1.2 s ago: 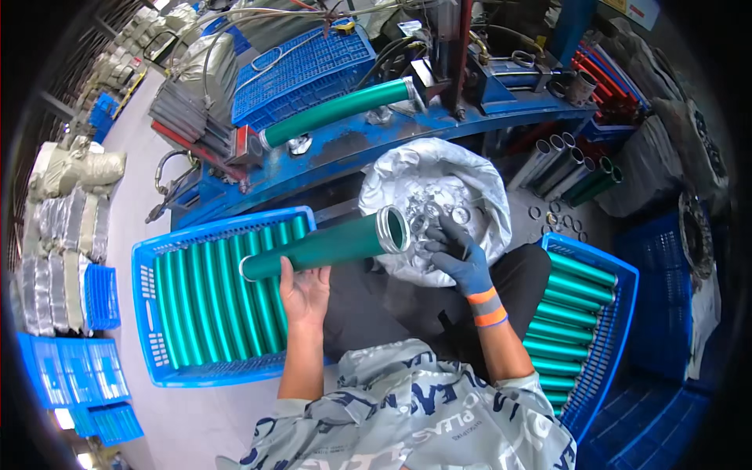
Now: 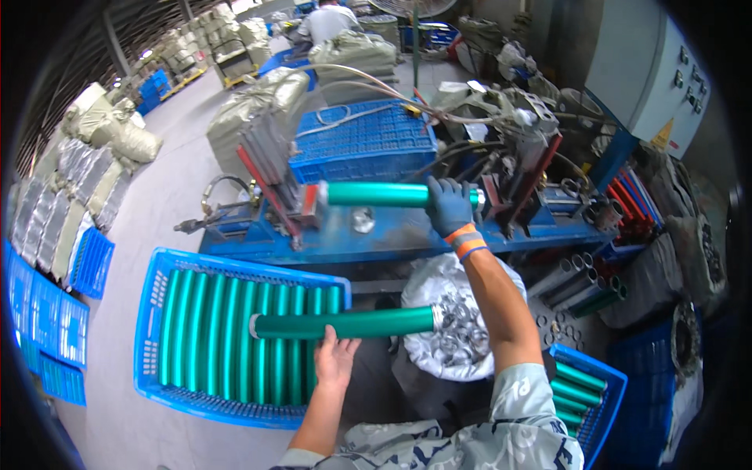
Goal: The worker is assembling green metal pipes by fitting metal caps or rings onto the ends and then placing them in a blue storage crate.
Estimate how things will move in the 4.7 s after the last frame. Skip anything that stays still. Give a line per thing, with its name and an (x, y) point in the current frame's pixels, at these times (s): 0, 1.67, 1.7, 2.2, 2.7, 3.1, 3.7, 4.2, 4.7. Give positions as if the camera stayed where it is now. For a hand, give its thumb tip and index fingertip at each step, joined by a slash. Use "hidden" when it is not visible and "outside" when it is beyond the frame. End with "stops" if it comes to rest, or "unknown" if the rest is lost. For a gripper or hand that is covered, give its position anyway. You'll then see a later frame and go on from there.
green metal pipe: (397, 195) (578, 419) (572, 424) (566, 414) hidden hidden hidden (567, 404) (567, 404)
green metal pipe: (347, 323) (407, 200) stops
green metal pipe: (172, 327) (172, 327) (172, 327) (172, 327) (172, 327) (172, 327) (170, 320) (302, 282) (417, 358)
silver threaded ring: hidden hidden hidden hidden hidden hidden hidden (478, 326) (501, 346)
left hand: (328, 328)/(338, 319) (355, 290)/(348, 281) (354, 291)/(346, 282) (371, 289)/(364, 280) (390, 297)/(381, 290) (230, 315)/(212, 306) (182, 335)/(162, 338) (305, 333)/(289, 311) (381, 373)/(394, 345)
right hand: (433, 206)/(433, 179) (570, 419)/(565, 423) (569, 419)/(559, 425) (552, 403)/(545, 416) (568, 363)/(564, 357) (463, 348)/(469, 329) (476, 336)/(481, 332) (503, 324)/(480, 312) (509, 358)/(503, 321)

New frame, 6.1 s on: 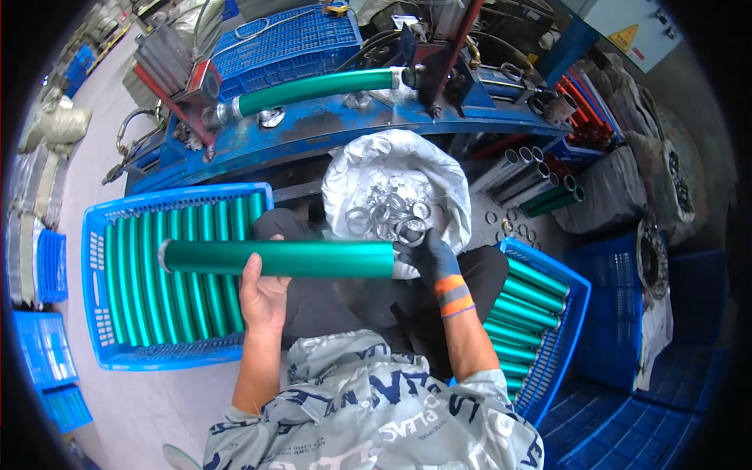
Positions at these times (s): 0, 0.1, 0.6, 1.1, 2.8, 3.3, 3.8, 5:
green metal pipe: (315, 86) (315, 86) (315, 86) (315, 86) (583, 231) (533, 342) (518, 334) hidden
green metal pipe: (280, 258) (287, 254) (291, 257) (285, 239) (321, 113) (286, 171) (224, 204) (259, 269)
silver threaded ring: (166, 256) (178, 257) (171, 270) (185, 258) (223, 115) (208, 193) (152, 273) (191, 301)
silver threaded ring: (410, 231) (417, 233) (405, 243) (377, 221) hidden hidden hidden hidden
left hand: (255, 257)/(263, 239) (258, 253)/(271, 239) (265, 259)/(272, 242) (244, 242)/(266, 226) (304, 105)/(314, 106) (258, 170)/(278, 167) (185, 226)/(207, 208) (228, 276)/(245, 265)
right hand: (430, 230)/(409, 225) (440, 241)/(412, 227) (405, 270)/(410, 221) (418, 204)/(406, 176) (553, 279)/(554, 258) (525, 340)/(526, 345) (507, 323)/(501, 330) (384, 217)/(386, 210)

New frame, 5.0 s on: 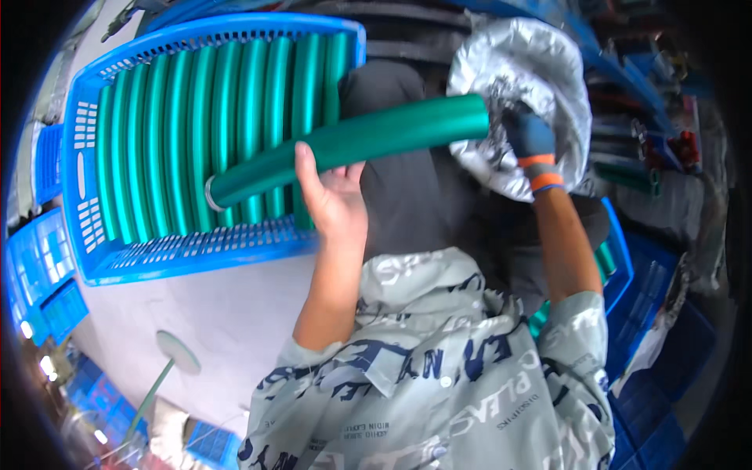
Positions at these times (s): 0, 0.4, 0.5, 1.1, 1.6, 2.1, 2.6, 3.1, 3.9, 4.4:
green metal pipe: (341, 143) (366, 152) (380, 151) (437, 177) (472, 183) (482, 189) (497, 182) (463, 172) (482, 185) (499, 194)
silver threaded ring: (213, 194) (237, 207) (249, 202) (267, 196) (214, 183) (218, 182) (292, 160) (305, 163) (225, 182) (248, 161)
silver threaded ring: hidden (529, 158) (536, 174) (586, 221) (576, 205) (582, 212) (587, 210) (598, 221) (574, 203) (582, 220)
left hand: (295, 152)/(317, 134) (324, 154)/(342, 143) (324, 159)/(341, 149) (375, 176)/(389, 156) (396, 171)/(413, 152) (415, 175)/(429, 151) (418, 158)/(424, 146) (412, 164)/(418, 147) (417, 173)/(433, 152) (424, 174)/(436, 149)
right hand: (506, 121)/(507, 113) (559, 160)/(535, 146) (571, 175)/(532, 155) (612, 258)/(582, 175) (570, 239)/(581, 176) (575, 222)/(590, 168) (584, 235)/(598, 173) (628, 243)/(593, 180) (570, 225)/(583, 176) (575, 247)/(585, 191)

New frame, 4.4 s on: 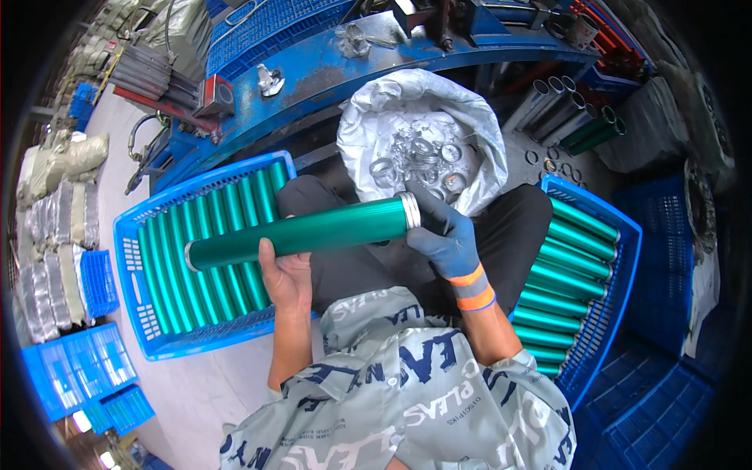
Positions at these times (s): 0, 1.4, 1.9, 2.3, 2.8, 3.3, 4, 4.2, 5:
green metal pipe: (303, 234) (310, 230) (318, 226) (300, 189) (227, 118) (203, 111) (305, 40) stops
silver threaded ring: (192, 256) (210, 256) (217, 244) (217, 233) (231, 233) (249, 233) (216, 87) (224, 86) (224, 86)
silver threaded ring: (410, 213) (402, 209) (405, 211) (383, 158) (211, 31) (183, 16) (395, 11) (391, 18) (387, 16)
left hand: (263, 242)/(276, 226) (271, 236)/(286, 225) (274, 229)/(291, 219) (255, 197)/(281, 191) (263, 153)/(220, 129) (238, 154)/(197, 125) (308, 50)/(311, 20) (309, 53)/(311, 26) (256, 237)/(230, 237)
right hand: (407, 237)/(410, 189) (404, 233)/(404, 189) (403, 250)/(410, 181) (450, 219)/(436, 197) (464, 207)/(444, 198) (469, 205)/(447, 196) (453, 199)/(441, 192) (454, 192)/(443, 187) (437, 189)/(446, 170)

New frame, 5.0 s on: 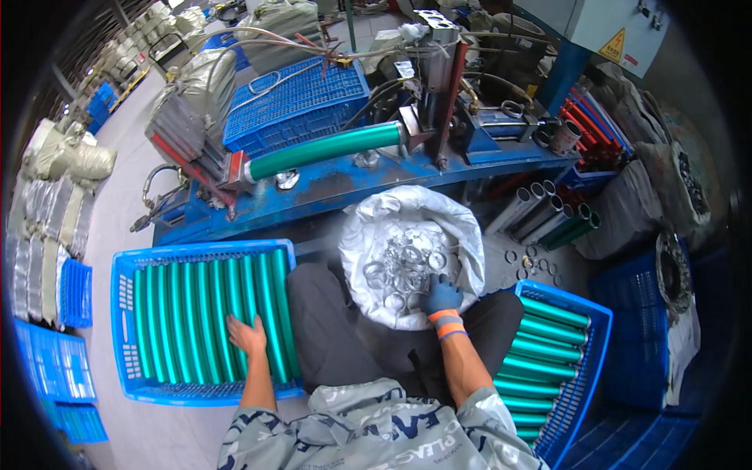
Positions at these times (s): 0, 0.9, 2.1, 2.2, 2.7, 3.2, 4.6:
green metal pipe: (269, 315) (265, 311) (317, 322) (317, 326) (320, 324) (241, 294) (287, 316)
silver threaded ring: hidden hidden (419, 305) (417, 309) (409, 305) (185, 229) (198, 312)
left hand: (257, 315)/(233, 309) (279, 328)/(255, 320) (304, 339)/(311, 306) (304, 341)/(313, 309) (310, 340)/(319, 307) (274, 326)/(259, 293) (249, 314)/(267, 298)
right hand: (425, 295)/(433, 279) (429, 297)/(440, 291) (413, 328)/(423, 280) (414, 330)/(423, 279) (409, 326)/(410, 287) (377, 284)/(376, 272) (537, 250)/(525, 242)

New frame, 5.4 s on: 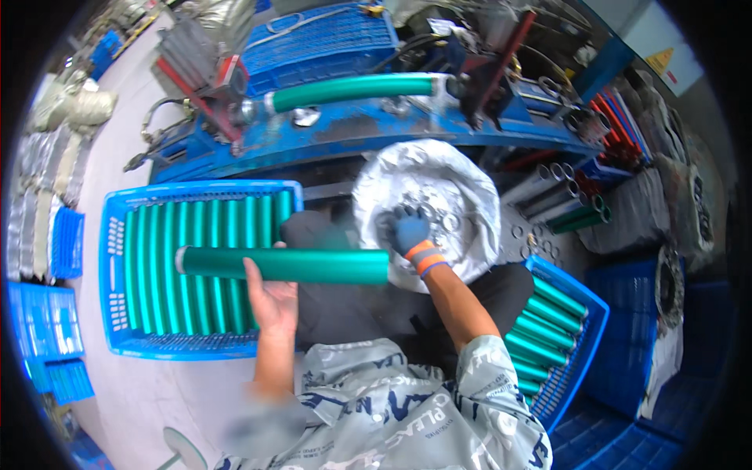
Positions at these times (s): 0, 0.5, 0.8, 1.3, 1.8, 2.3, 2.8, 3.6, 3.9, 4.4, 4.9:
green metal pipe: (355, 86) (355, 86) (355, 86) (355, 86) (355, 86) (355, 86) (355, 86) (554, 49) (637, 235) (617, 288) (536, 378)
green metal pipe: (284, 264) (292, 268) (291, 269) (301, 266) (300, 267) (311, 263) (290, 230) (341, 133) (344, 90) (336, 89) (336, 89)
silver threaded ring: (269, 103) (269, 103) (269, 103) (269, 103) (269, 103) (269, 103) (269, 103) hidden (711, 155) (689, 215) (584, 389)
silver threaded ring: (438, 86) (438, 86) (438, 86) (438, 86) (438, 86) (438, 86) (438, 86) (501, 226) (521, 300) (525, 350) (488, 365)
silver threaded ring: (182, 260) (196, 262) (198, 271) (191, 266) (178, 264) (194, 265) (201, 257) (236, 145) (255, 110) stops
silver threaded ring: hidden hidden (408, 237) (420, 267) (413, 264) (417, 257) (372, 206) (449, 129) (431, 80) (421, 80) (421, 80)
left hand: (243, 264)/(261, 249) (252, 267)/(274, 252) (253, 267)/(273, 253) (265, 267)/(281, 252) (270, 267)/(280, 249) (283, 263)/(294, 249) (247, 234)/(273, 223) (328, 125)/(332, 126) (339, 79)/(340, 88) (319, 98)/(324, 108) (294, 174)/(290, 169)
right hand: (389, 232)/(388, 224) (384, 232)/(383, 224) (399, 253)/(406, 227) (423, 291)/(444, 229) (416, 278)/(418, 241) (402, 264)/(425, 220) (411, 149)/(417, 129) (513, 121)/(532, 92) (592, 284)/(584, 249) (584, 328)/(581, 307) (530, 370)/(520, 377)

